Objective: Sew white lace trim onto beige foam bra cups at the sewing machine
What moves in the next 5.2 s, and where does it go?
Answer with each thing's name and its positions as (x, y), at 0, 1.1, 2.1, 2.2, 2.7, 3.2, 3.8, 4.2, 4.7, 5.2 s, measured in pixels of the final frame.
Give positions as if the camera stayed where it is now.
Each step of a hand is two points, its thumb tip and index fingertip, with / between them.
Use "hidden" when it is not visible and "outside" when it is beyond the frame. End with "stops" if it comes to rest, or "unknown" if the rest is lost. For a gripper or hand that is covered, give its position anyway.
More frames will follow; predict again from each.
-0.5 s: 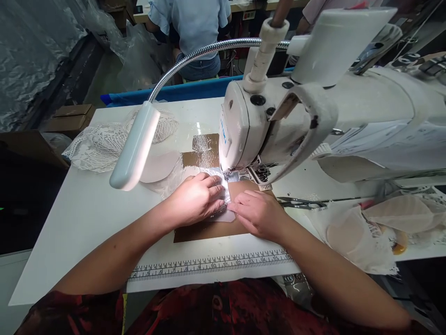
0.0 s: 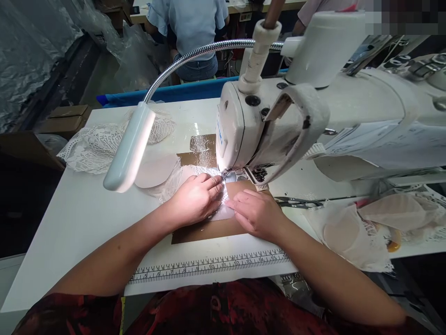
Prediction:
beige foam bra cup with white lace: (201, 191) (192, 172) (210, 223) (212, 228) (200, 234) (203, 246) (202, 253) (204, 252) (217, 250) (217, 251)
black metal thread snips: (294, 202) (294, 202) (270, 196) (265, 196) (237, 205) (221, 214) (221, 217) (221, 215) (223, 214) (226, 213)
left hand: (222, 200)/(224, 187) (208, 183)/(217, 174) (216, 248)/(228, 232) (211, 232)/(219, 208) (207, 206)/(203, 207) (214, 220)/(212, 220) (217, 225)/(196, 226) (211, 228)/(212, 222) (202, 216)/(209, 195) (215, 220)/(214, 220)
right hand: (237, 208)/(227, 206) (232, 196)/(221, 187) (278, 198)/(272, 198) (273, 199)/(268, 197) (239, 207)/(225, 196) (217, 215)/(213, 208) (216, 216)/(213, 213) (217, 217)/(214, 207) (214, 215)/(216, 215) (224, 216)/(219, 207)

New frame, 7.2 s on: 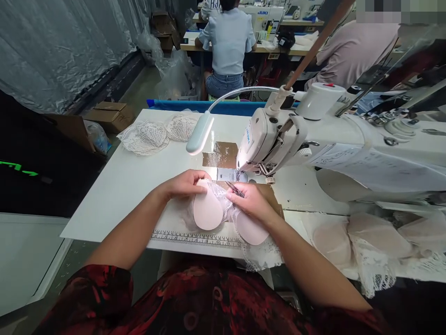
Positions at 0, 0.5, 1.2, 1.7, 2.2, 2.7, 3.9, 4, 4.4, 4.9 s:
beige foam bra cup with white lace: (207, 209) (211, 218) (213, 218) (214, 213) (217, 214) (216, 213) (212, 220) (212, 218) (207, 219) hidden
black metal thread snips: (235, 190) (241, 190) (235, 195) (236, 197) (236, 192) (238, 193) (234, 193) (261, 200) (270, 213) (303, 226)
left hand: (210, 191)/(213, 185) (228, 201)/(224, 203) (230, 200)/(224, 205) (209, 201)/(210, 199) (226, 196)/(224, 194) (226, 194)/(226, 196) (228, 202)/(219, 205) (222, 185)/(223, 194) (209, 173)/(217, 187) (155, 162)/(156, 159)
right hand: (226, 193)/(230, 197) (233, 193)/(229, 186) (229, 196)/(229, 198) (228, 197)/(231, 205) (227, 194)/(224, 194) (234, 195)/(230, 192) (232, 194)/(232, 195) (251, 205)/(251, 194) (261, 215)/(269, 222) (196, 181)/(181, 172)

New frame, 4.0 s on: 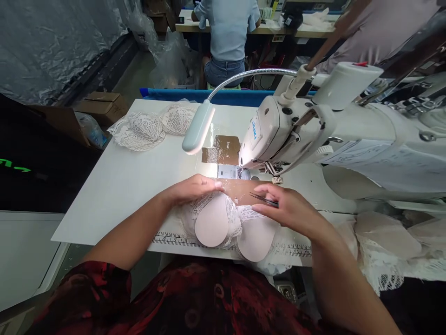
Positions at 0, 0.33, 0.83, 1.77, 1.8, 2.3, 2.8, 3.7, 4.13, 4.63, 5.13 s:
black metal thread snips: (266, 200) (275, 214) (311, 228) (391, 260) (383, 259) (355, 255) (331, 254) hidden hidden hidden (301, 208)
beige foam bra cup with white lace: hidden hidden hidden (352, 242) (350, 240) (306, 230) (293, 228) (167, 246) (192, 225) (198, 239) (217, 252)
beige foam bra cup with white lace: hidden hidden hidden hidden hidden hidden hidden hidden (175, 195) (195, 191) (195, 191)
left hand: (224, 185)/(224, 194) (210, 172)/(218, 186) (148, 160)/(149, 157) (212, 205)/(223, 195) (212, 205)/(223, 195) (315, 221)/(314, 197) (346, 209)/(334, 204) (133, 237)/(137, 236) (208, 217)/(211, 217) (219, 233)/(228, 216) (237, 234)/(246, 234)
right hand: (255, 205)/(255, 193) (266, 215)/(273, 223) (194, 181)/(178, 172) (373, 252)/(374, 241) (374, 253)/(375, 241) (328, 243)/(318, 230) (319, 252)/(305, 239) (290, 203)/(282, 191) (255, 214)/(239, 204) (221, 217)/(217, 230) (246, 245)/(239, 222)

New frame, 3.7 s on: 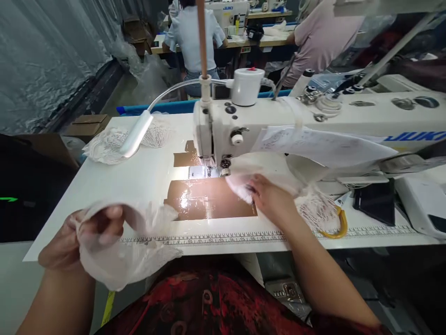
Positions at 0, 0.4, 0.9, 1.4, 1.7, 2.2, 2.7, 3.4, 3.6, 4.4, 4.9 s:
beige foam bra cup with white lace: (118, 244) (150, 224) (155, 236) (166, 244) (193, 239) (246, 236) (195, 223) (180, 260) (185, 248) (187, 211) (182, 221)
beige foam bra cup with white lace: hidden (132, 198) (152, 192) (152, 192) (169, 183) (107, 177) stops
left hand: (75, 236)/(88, 237) (163, 214)/(170, 215) (172, 227)/(185, 211) (182, 224)/(194, 224) (175, 197)/(181, 193) (187, 195)/(187, 173) (191, 284)/(209, 234) (176, 272)/(188, 216) (177, 252)/(191, 243) (162, 221)/(192, 215) (187, 250)/(187, 238)
right hand: (253, 194)/(248, 184) (209, 206)/(201, 201) (174, 212)/(175, 226) (200, 235)/(198, 216) (204, 247)/(203, 237) (262, 233)/(254, 222) unknown

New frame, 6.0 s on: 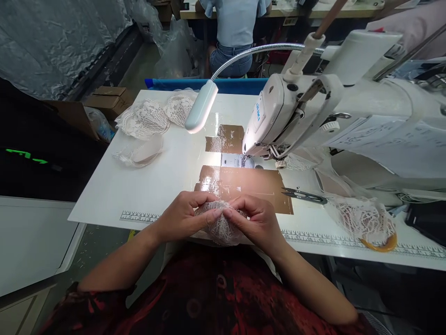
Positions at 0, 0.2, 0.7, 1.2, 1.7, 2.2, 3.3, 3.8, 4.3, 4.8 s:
beige foam bra cup with white lace: (223, 223) (224, 224) (229, 225) (234, 202) (234, 201) (222, 234) (220, 165) (221, 177) (222, 164) (222, 161)
left hand: (220, 212)/(223, 211) (220, 208)/(224, 213) (224, 212)/(221, 219) (228, 223)/(233, 209) (217, 220)/(225, 208) (217, 239)/(222, 206) (239, 177)/(233, 182) (240, 178)/(244, 177) (242, 168)/(247, 168) (237, 166)/(243, 159)
right hand: (225, 210)/(229, 217) (225, 210)/(230, 216) (234, 209)/(236, 214) (260, 184)/(257, 184) (260, 184)/(261, 186) (229, 223)/(233, 225) (256, 179)/(248, 180) (252, 183)/(242, 180) (255, 177)/(242, 169) (255, 179)/(242, 171)

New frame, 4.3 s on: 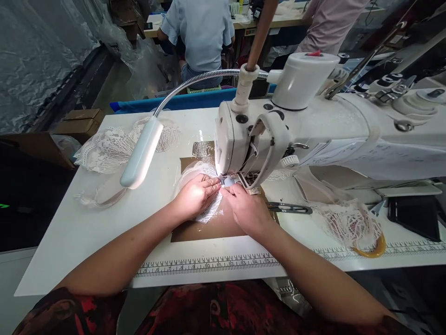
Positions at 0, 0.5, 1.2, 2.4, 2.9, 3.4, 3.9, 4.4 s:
beige foam bra cup with white lace: (199, 189) (199, 184) (166, 199) (111, 212) stops
beige foam bra cup with white lace: (107, 190) (107, 190) (106, 193) (264, 241) (201, 252) (199, 236) (197, 255) (214, 267)
left hand: (220, 192)/(226, 188) (215, 189)/(221, 179) (123, 197)/(121, 185) (159, 243)/(149, 211) (140, 239)/(153, 234) (138, 224)/(142, 216) (181, 241)/(186, 216) (167, 317)/(196, 234)
right hand: (236, 198)/(222, 189) (235, 199)/(222, 192) (233, 199)/(222, 192) (256, 269)/(244, 256) (236, 286)/(229, 292) (227, 277)/(229, 277) (209, 291)/(201, 298) (206, 252)/(204, 253)

